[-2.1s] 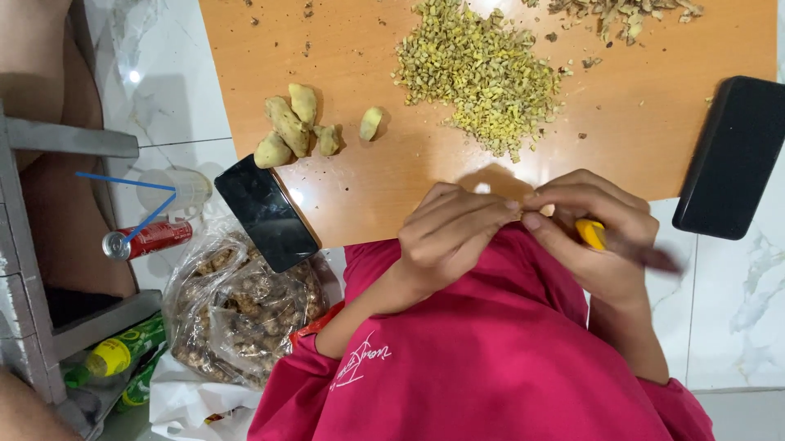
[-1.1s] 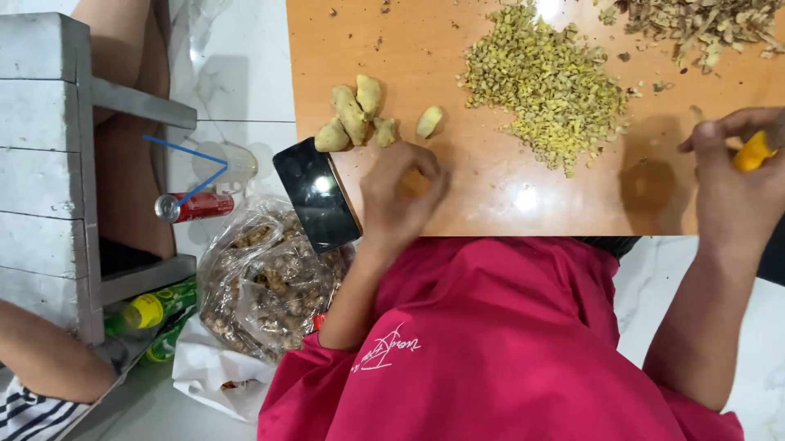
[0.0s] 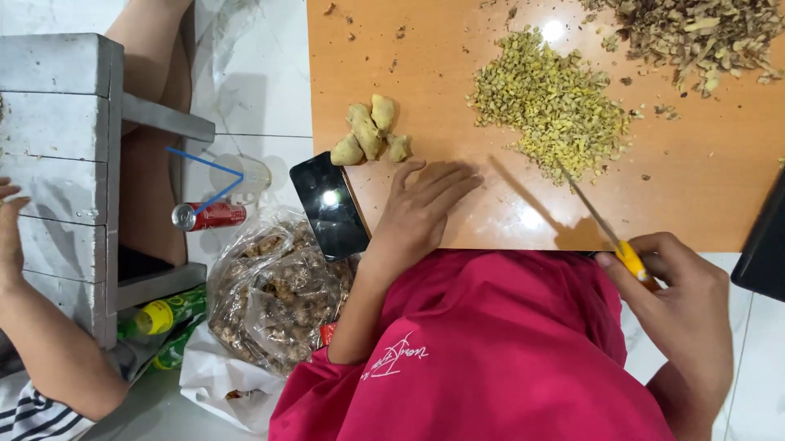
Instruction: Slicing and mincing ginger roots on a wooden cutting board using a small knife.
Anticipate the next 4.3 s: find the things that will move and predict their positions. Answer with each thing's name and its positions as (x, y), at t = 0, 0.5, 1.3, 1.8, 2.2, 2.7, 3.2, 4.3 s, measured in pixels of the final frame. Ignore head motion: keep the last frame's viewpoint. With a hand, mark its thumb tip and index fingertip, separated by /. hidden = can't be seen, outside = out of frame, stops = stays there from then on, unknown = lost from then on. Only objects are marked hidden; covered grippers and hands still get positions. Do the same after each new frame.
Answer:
small knife with yellow handle: (610, 233) (536, 220) (505, 217) (495, 218) (495, 227) (494, 222) (471, 199) (531, 240)
small peeled ginger piece: hidden (460, 181) (455, 181) (456, 181) (458, 180) (457, 179) (462, 180) (494, 216)
left hand: (457, 205)/(478, 177) (455, 197)/(458, 179) (464, 191)/(459, 188) (463, 190)/(458, 187) (463, 188)/(458, 187) (468, 188)/(461, 185) (471, 186)/(464, 188) (491, 211)/(492, 209)
right hand: (605, 264)/(629, 256) (555, 261)/(557, 230) (524, 263)/(534, 245) (520, 257)/(527, 245) (519, 263)/(525, 241) (525, 259)/(537, 260) (492, 242)/(508, 237) (573, 254)/(576, 241)

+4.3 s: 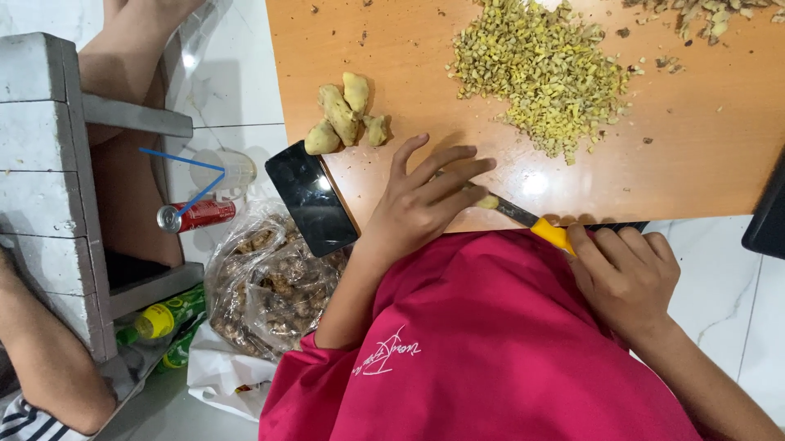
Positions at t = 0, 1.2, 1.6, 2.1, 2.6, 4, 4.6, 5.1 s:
small knife with yellow handle: (530, 220) (554, 218) (523, 223) (518, 220) (518, 220) (520, 223) (504, 206) (536, 203)
small peeled ginger piece: (486, 200) (484, 193) (484, 191) (481, 187) (480, 189) (477, 190) (478, 189) (468, 189)
left hand: (481, 196)/(481, 194) (485, 192)/(483, 182) (490, 202)/(482, 188) (483, 199)/(476, 188) (484, 198)/(476, 189) (480, 201)/(472, 195) (480, 200)/(474, 195) (475, 216)/(454, 202)
right hand: (575, 232)/(578, 218) (582, 268)/(585, 238) (551, 259)/(559, 233) (551, 254)/(558, 229) (551, 253)/(556, 229) (551, 251)/(561, 240) (543, 233)/(554, 226) (572, 236)/(582, 226)

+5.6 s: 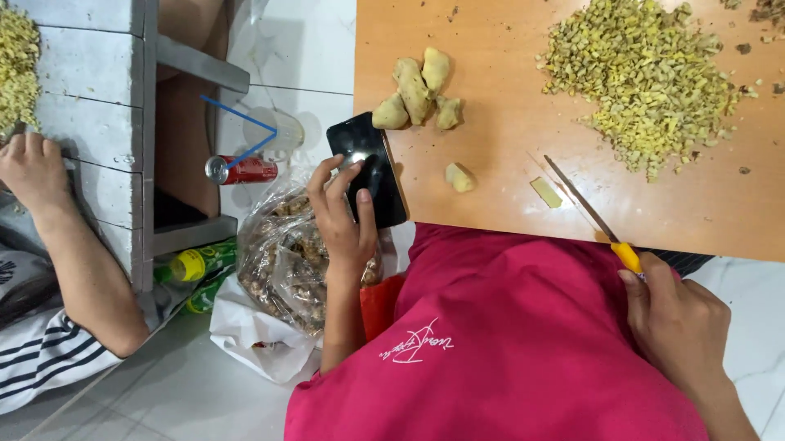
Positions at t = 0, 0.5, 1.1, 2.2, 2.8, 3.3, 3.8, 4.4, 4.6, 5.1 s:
small knife with yellow handle: (599, 222) (591, 226) (579, 228) (569, 219) (577, 231) (572, 230) stops
left hand: (362, 187)/(355, 165) (526, 251)/(541, 238) (537, 222)/(549, 205) (539, 221)/(554, 199) (537, 226)/(553, 201) (535, 220)/(549, 199) (534, 221)/(548, 195) (527, 223)/(544, 196) stops
right hand: (635, 267)/(650, 262) (628, 273)/(640, 264) (612, 267)/(627, 262) (605, 254)/(622, 254) (611, 273)/(624, 269) (605, 271)/(621, 268) (597, 261)/(615, 247) (606, 269)/(624, 267) (605, 270)/(623, 264) (598, 266)/(618, 267)

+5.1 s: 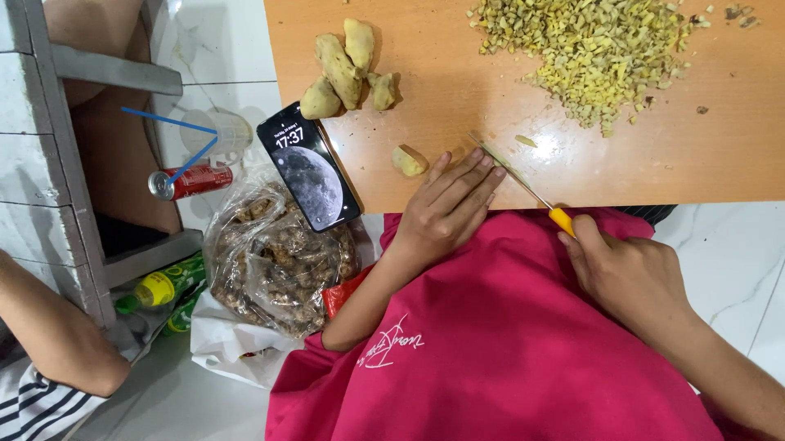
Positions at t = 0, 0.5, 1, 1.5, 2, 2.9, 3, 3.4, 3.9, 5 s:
small knife with yellow handle: (535, 194) (533, 191) (567, 190) (566, 212) (603, 183) (579, 200) (587, 195) (583, 194) (590, 190) (576, 194)
small peeled ginger piece: (494, 159) (497, 158) (528, 159) (539, 196) (514, 166) (498, 165) (497, 168) (502, 161) (495, 158) (512, 159)
left hand: (486, 196)/(496, 167) (488, 192)/(499, 168) (492, 199)/(504, 182) (525, 187)/(547, 174) (488, 159)/(501, 141) (497, 179)/(485, 146) (484, 171)/(483, 148) (513, 180)/(496, 139) (475, 193)/(478, 155) (515, 175)/(508, 144)
right hand: (569, 233)/(590, 230) (567, 232)/(582, 207) (604, 217)/(633, 217) (605, 238)/(633, 223) (632, 223)/(672, 214) (606, 239)/(620, 226) (611, 234)/(627, 222) (610, 233)/(622, 225) (616, 229)/(631, 219) (599, 237)/(614, 232)

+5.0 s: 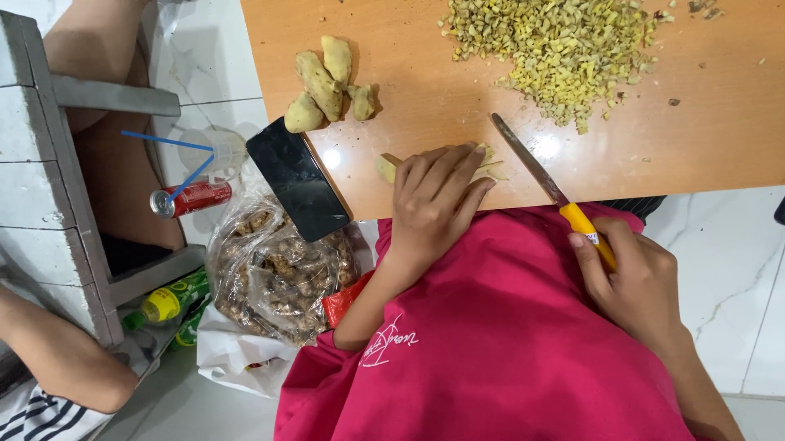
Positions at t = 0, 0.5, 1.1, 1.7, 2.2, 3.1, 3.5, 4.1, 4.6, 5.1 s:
small knife with yellow handle: (556, 194) (574, 189) (567, 188) (550, 193) (535, 190) (538, 187) (532, 188) (541, 179) (529, 189) (531, 191)
small peeled ginger piece: (486, 163) (506, 154) (503, 150) (501, 152) (502, 149) (500, 150) stops
left hand: (490, 178)/(480, 149) (501, 170)/(504, 138) (510, 172)/(497, 155) (492, 169)/(493, 158) (494, 167)/(496, 159) (491, 168)/(492, 161) (491, 169)/(492, 161) (492, 167)/(491, 163) stops
right hand: (579, 234)/(595, 228) (599, 229)/(615, 223) (594, 230)/(610, 224) (576, 226)/(593, 221) (564, 224)/(576, 229) (569, 224)/(583, 226) (562, 223)/(575, 227) (573, 215)/(590, 217) (559, 225)/(571, 224) (565, 224)/(579, 228)

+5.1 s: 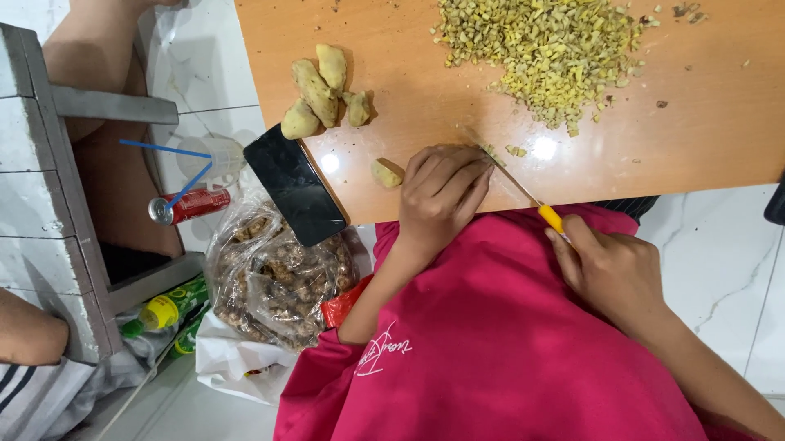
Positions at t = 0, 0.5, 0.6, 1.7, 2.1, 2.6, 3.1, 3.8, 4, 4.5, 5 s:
small knife with yellow handle: (527, 195) (521, 189) (521, 190) (522, 189) (531, 182) (549, 183) (592, 158) (561, 176) (572, 174) (532, 189) (515, 182)
right hand: (561, 227)/(575, 231) (550, 223)/(564, 227) (550, 224)/(563, 226) (557, 226)/(569, 223) (585, 213)/(592, 201) (597, 207)/(602, 190) (625, 195)/(647, 193) (591, 207)/(609, 202) (594, 207)/(610, 207) (568, 227)/(577, 224) (552, 221)/(564, 217)

